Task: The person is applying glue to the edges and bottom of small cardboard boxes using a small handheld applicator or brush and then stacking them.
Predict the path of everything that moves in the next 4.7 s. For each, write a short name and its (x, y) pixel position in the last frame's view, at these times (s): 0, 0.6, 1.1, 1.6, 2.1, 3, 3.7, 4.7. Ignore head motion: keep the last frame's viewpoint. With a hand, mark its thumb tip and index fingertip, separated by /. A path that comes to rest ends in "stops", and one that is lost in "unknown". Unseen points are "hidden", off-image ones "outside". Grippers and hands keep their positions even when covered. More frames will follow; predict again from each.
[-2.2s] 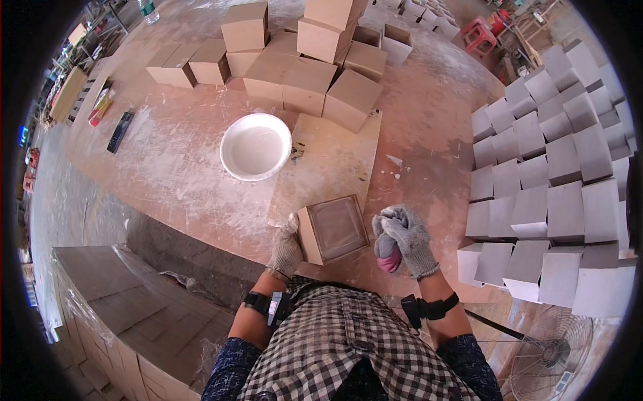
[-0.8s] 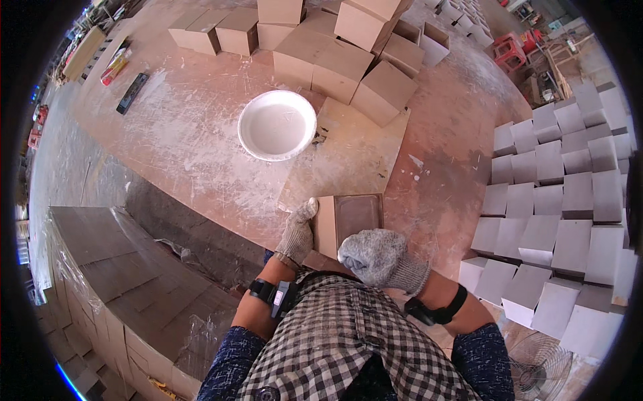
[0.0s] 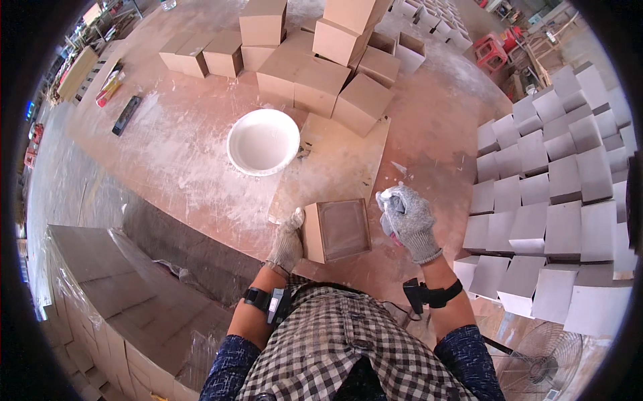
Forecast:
pink and gray applicator rag: (390, 216) (353, 209) (369, 251) (377, 215) (383, 259) (370, 222) (358, 231) (326, 234)
left hand: (301, 209)/(314, 209) (302, 213)/(316, 212) (303, 215)/(316, 214) (302, 211)/(321, 213) (303, 216)/(317, 217) (309, 217)/(321, 215) (305, 216)/(326, 218) (308, 221)/(324, 223)
right hand: (390, 198)/(387, 197) (351, 213)/(353, 209) (374, 251)/(374, 249) (375, 201)/(379, 204) (377, 249)/(378, 248) (368, 195)/(373, 193) (362, 195)/(366, 196) (331, 239)/(330, 232)

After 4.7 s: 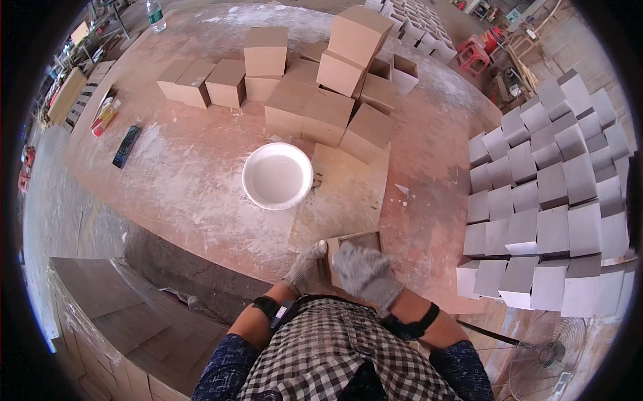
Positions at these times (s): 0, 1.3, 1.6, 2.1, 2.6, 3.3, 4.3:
small brown open-top box: (352, 251) (352, 249) (356, 256) (348, 259) (348, 258) (344, 258) (336, 238)
pink and gray applicator rag: (344, 258) hidden hidden (368, 280) (375, 281) (381, 276) (388, 296)
left hand: (322, 246)/(335, 245) (327, 239)/(340, 241) (326, 237)/(343, 241) (317, 241)/(335, 244) (316, 241)/(333, 243) (316, 239)/(333, 240) (316, 224)/(316, 227)
right hand: (349, 262)/(347, 255) (339, 273)/(338, 269) (370, 301)/(371, 299) (368, 283)/(367, 277) (373, 285)/(374, 280) (380, 275)/(383, 272) (390, 278)/(395, 274)

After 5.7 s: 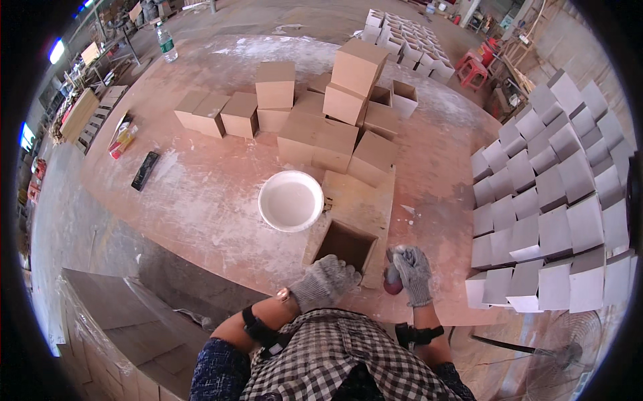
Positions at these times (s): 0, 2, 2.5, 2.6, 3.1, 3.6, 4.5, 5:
small brown open-top box: (344, 248) (349, 247) (349, 247) (348, 244) (361, 238) (361, 240) (369, 244) (368, 244)
pink and gray applicator rag: (393, 275) (358, 291) (359, 285) (362, 290) (403, 268) (377, 294) (390, 251) (384, 261)
left hand: (349, 287)/(349, 280) (333, 271)/(335, 266) (334, 271)/(337, 263) (336, 270)/(338, 262) (340, 269)/(352, 252) (342, 261)/(345, 256) (355, 266)/(360, 263) (355, 268)/(360, 262)
right hand: (395, 257)/(398, 253) (359, 288)/(357, 290) (361, 284)/(361, 280) (365, 291)/(364, 287) (402, 252)/(404, 249) (380, 283)/(381, 282) (391, 246)/(394, 247) (385, 259)/(388, 255)

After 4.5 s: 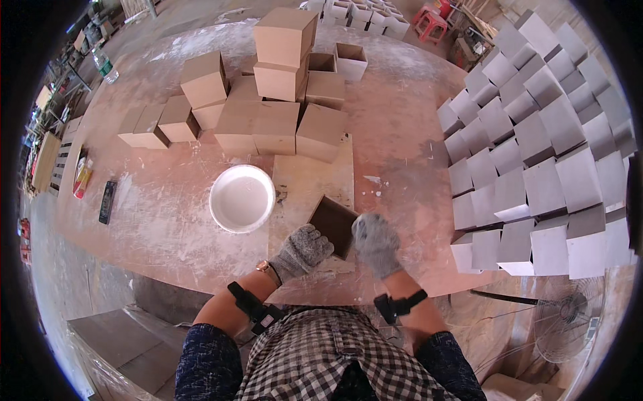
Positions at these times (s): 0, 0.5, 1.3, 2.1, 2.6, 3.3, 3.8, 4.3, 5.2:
pink and gray applicator rag: (358, 231) (353, 244) (357, 249) (376, 275) (364, 243) (361, 218) (357, 208) (357, 254) (356, 223)
left hand: (323, 254)/(327, 250) (323, 256)/(327, 249) (319, 255)/(325, 247) (353, 237)/(353, 229) (320, 251)/(322, 246) (335, 259)/(334, 253) stops
right hand: (357, 226)/(361, 225) (353, 241)/(356, 236) (358, 246)/(362, 242) (377, 254)/(383, 253) (365, 226)/(372, 226) (355, 202)/(360, 200) (358, 199)/(362, 200) (358, 251)/(360, 251) (356, 218)/(359, 215)

